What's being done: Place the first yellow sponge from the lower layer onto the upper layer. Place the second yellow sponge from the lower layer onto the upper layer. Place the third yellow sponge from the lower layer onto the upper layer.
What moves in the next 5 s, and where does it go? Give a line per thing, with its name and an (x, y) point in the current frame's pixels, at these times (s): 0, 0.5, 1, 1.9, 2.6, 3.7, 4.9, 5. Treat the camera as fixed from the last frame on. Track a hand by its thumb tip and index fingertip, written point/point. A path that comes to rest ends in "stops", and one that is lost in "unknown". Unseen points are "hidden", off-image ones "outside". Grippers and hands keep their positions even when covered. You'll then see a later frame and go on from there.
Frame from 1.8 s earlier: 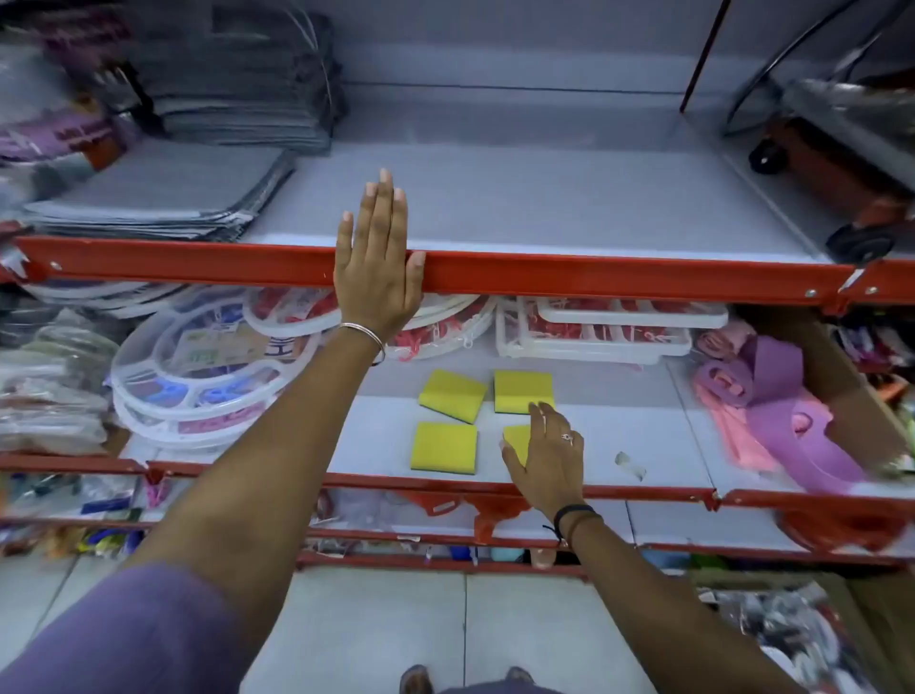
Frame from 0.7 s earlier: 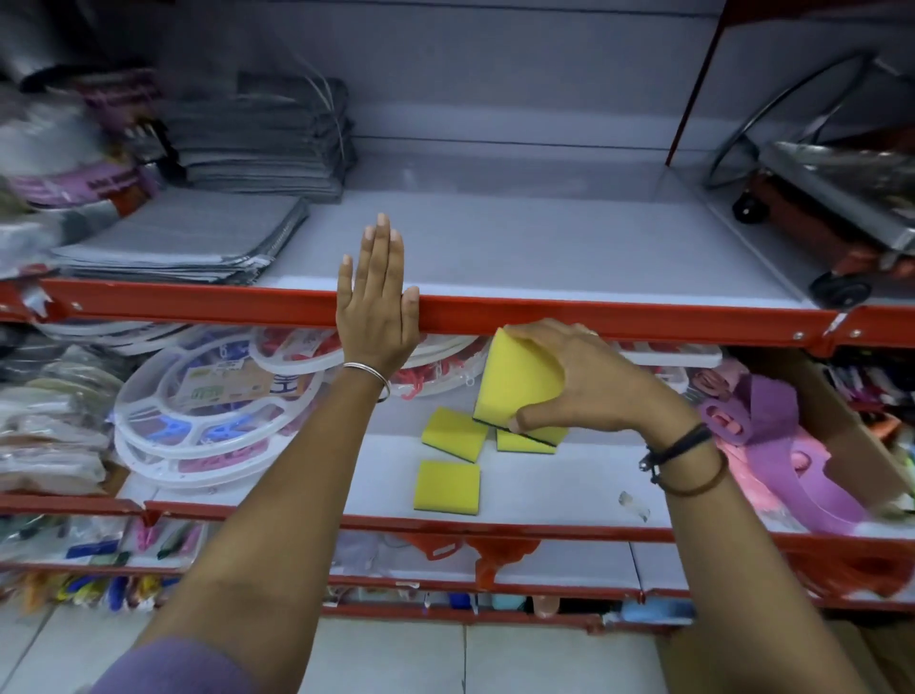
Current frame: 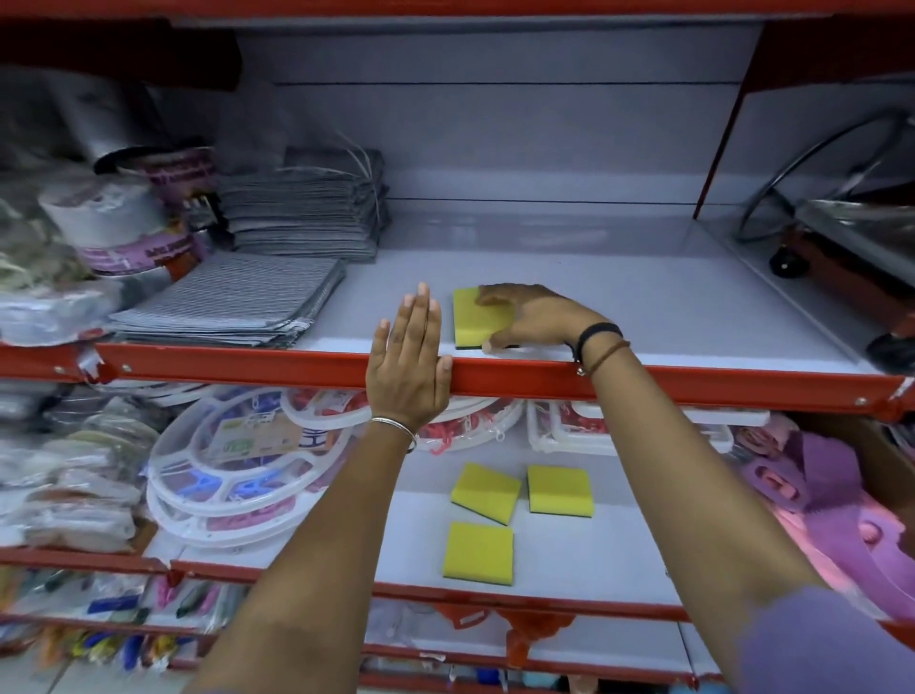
yellow sponge: (479, 552) (479, 552) (478, 544) (565, 309) (559, 322) stops
yellow sponge: (486, 492) (486, 492) (486, 492) (486, 492) (486, 492) (536, 483) (642, 330) (642, 330)
right hand: (486, 344)/(477, 300) (470, 508)/(470, 480) (463, 564)/(486, 514) (538, 280)/(592, 266) (510, 443)/(513, 428) (511, 483)/(546, 447) (559, 393)/(581, 397) (543, 441)/(559, 448)

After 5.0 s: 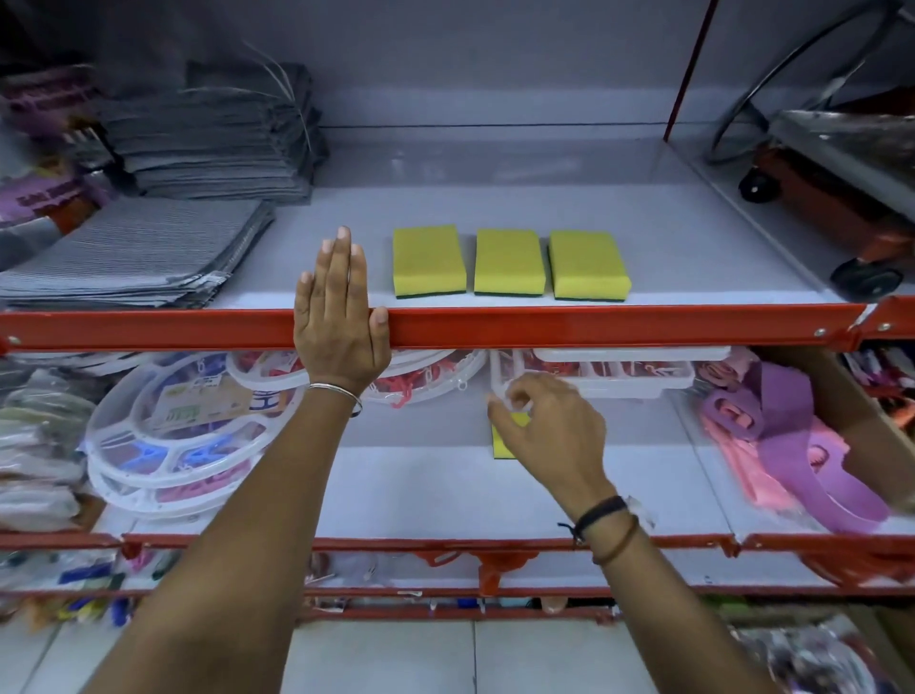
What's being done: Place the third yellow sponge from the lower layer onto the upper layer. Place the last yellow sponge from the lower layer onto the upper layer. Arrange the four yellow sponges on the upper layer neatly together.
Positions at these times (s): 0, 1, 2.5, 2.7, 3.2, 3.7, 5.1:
yellow sponge: (429, 260) (429, 260) (430, 262) (428, 265) (420, 280) (423, 281) (397, 272)
yellow sponge: (509, 262) (509, 262) (508, 262) (502, 266) (482, 279) (478, 282) (488, 293)
yellow sponge: (588, 265) (588, 265) (588, 265) (588, 265) (588, 265) (588, 265) (578, 281)
yellow sponge: (512, 436) (520, 445) (669, 268) (669, 268) (669, 268) (669, 268) (632, 275)
left hand: (374, 293)/(343, 237) (374, 294)/(341, 238) (426, 237)/(420, 205) (433, 261)/(433, 232) (420, 287)/(417, 252) (424, 291)/(423, 257) (567, 281)/(562, 253)
right hand: (492, 394)/(511, 399) (505, 464)/(540, 412) (499, 253)/(514, 221) (490, 262)/(498, 234) (473, 286)/(482, 255) (466, 290)/(478, 256) (620, 272)/(614, 257)

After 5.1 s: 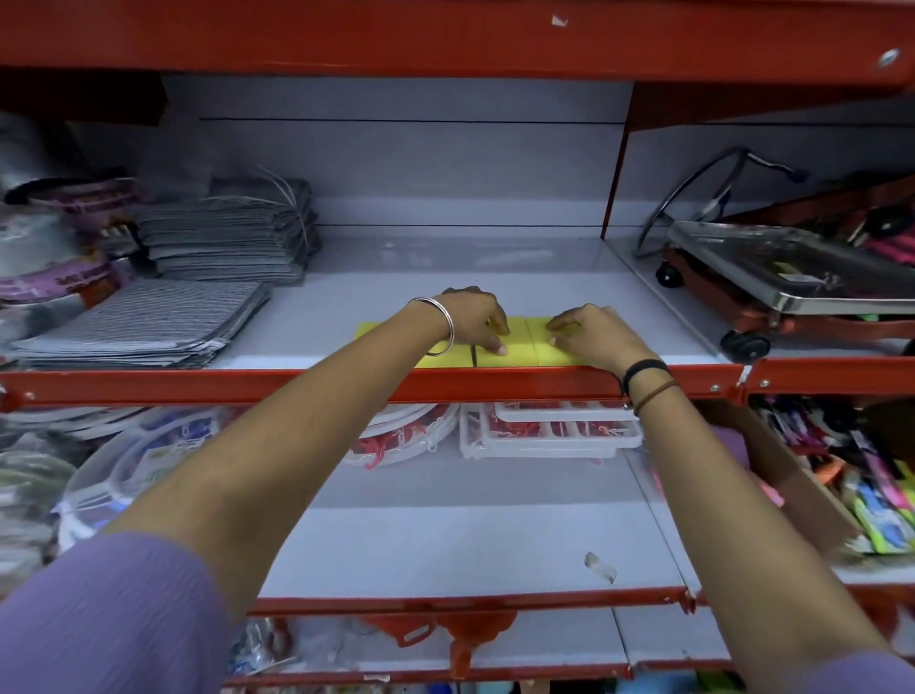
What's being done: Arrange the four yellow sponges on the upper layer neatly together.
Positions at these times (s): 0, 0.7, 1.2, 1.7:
yellow sponge: (506, 343) (503, 348) (502, 350) (489, 350)
left hand: (508, 347)/(506, 325) (501, 353)/(499, 334) (495, 355)/(501, 334) (455, 334)/(465, 319)

